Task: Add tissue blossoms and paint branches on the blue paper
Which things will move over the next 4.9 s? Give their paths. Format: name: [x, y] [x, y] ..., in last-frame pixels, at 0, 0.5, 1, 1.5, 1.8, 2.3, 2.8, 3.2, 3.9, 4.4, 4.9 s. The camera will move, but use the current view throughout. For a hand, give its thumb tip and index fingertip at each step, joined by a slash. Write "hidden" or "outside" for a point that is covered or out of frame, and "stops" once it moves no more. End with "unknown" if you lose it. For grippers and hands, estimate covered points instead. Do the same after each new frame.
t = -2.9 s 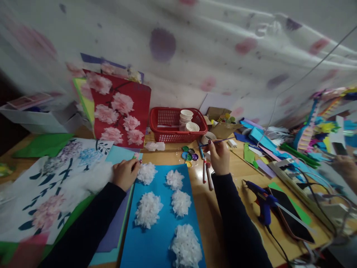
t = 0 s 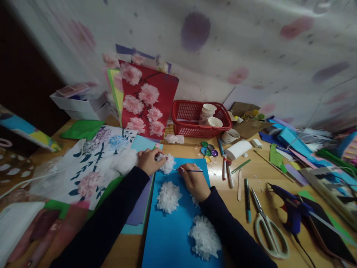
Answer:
thin blue paintbrush: [190, 170] [190, 171] [190, 170] [189, 170] [190, 170] [194, 171] [193, 172] [192, 171] [193, 172] [216, 165] [230, 149]
right hand: [181, 169]/[178, 173] [183, 170]/[180, 177] [182, 168]/[178, 173] [182, 169]/[180, 176] [185, 170]/[183, 179] [180, 168]/[183, 174] [179, 167]/[181, 175] [180, 168]/[183, 177] [182, 168]/[186, 179] [207, 157]/[200, 161] [223, 144]/[217, 148]

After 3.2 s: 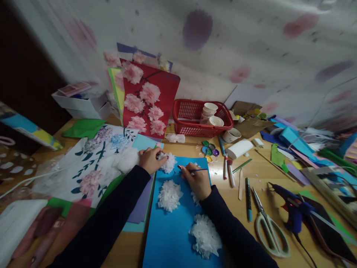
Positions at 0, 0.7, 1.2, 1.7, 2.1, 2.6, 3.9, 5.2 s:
thin blue paintbrush: [193, 170] [194, 171] [217, 165] [231, 149] [229, 148] [244, 172] [193, 168] [194, 169]
right hand: [181, 167]/[184, 176] [183, 167]/[187, 178] [208, 156]/[201, 160] [224, 144]/[218, 147] [224, 143]/[218, 147] [224, 160]/[218, 168] [179, 164]/[182, 175] [179, 165]/[181, 176]

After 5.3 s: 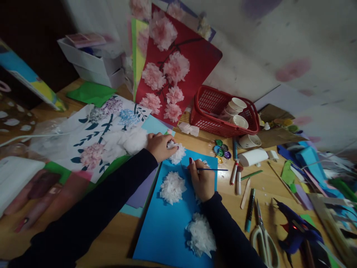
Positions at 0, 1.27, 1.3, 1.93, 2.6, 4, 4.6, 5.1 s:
thin blue paintbrush: [206, 169] [206, 168] [205, 168] [270, 157] [247, 149] [221, 184] [216, 186] [216, 185]
right hand: [190, 161]/[189, 172] [191, 162]/[190, 173] [190, 162]/[190, 173] [263, 145]/[243, 151] [238, 142]/[230, 148] [206, 176]/[201, 181] [202, 176]/[199, 179] [200, 177]/[197, 183]

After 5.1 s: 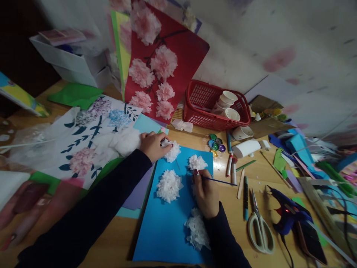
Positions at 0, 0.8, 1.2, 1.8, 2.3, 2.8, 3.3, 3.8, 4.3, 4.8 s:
thin blue paintbrush: [212, 179] [212, 179] [213, 178] [211, 181] [212, 180] [210, 181] [211, 180] [211, 180] [223, 181] [261, 155]
right hand: [196, 173]/[194, 179] [196, 173]/[193, 177] [197, 173]/[194, 179] [197, 172]/[194, 173] [197, 172]/[193, 177] [194, 175]/[191, 182] [197, 172]/[194, 176] [198, 172]/[194, 173] [207, 173]/[201, 177] [245, 146]/[238, 151]

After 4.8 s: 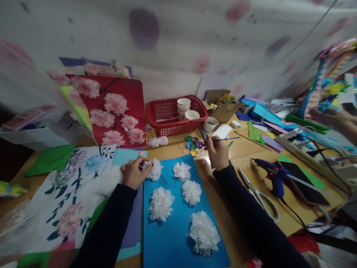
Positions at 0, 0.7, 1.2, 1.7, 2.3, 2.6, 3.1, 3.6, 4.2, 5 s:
thin blue paintbrush: [222, 139] [210, 136] [210, 137] [220, 136] [213, 180] [204, 186] [196, 187] [196, 188] [194, 190] [194, 187]
right hand: [207, 138]/[206, 143] [202, 135]/[201, 138] [202, 137]/[200, 138] [208, 137]/[206, 137] [196, 173]/[190, 183] [187, 178]/[186, 190] [180, 180]/[180, 191] [179, 181]/[180, 192] [178, 184]/[180, 196] [179, 177]/[180, 190]

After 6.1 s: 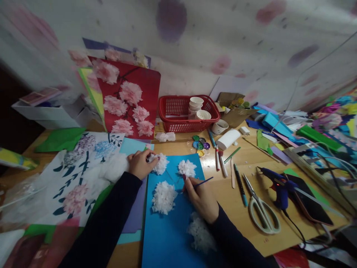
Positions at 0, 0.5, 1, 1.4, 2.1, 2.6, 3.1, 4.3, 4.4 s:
thin blue paintbrush: [198, 185] [198, 183] [199, 183] [247, 151] [223, 140] [222, 140] [226, 141] [203, 187] [201, 187]
right hand: [184, 177]/[184, 191] [186, 175]/[185, 190] [185, 174]/[184, 188] [235, 140]/[227, 150] [212, 136]/[212, 139] [211, 138]/[211, 139] [213, 137]/[214, 139] [183, 174]/[184, 187] [182, 175]/[184, 188]

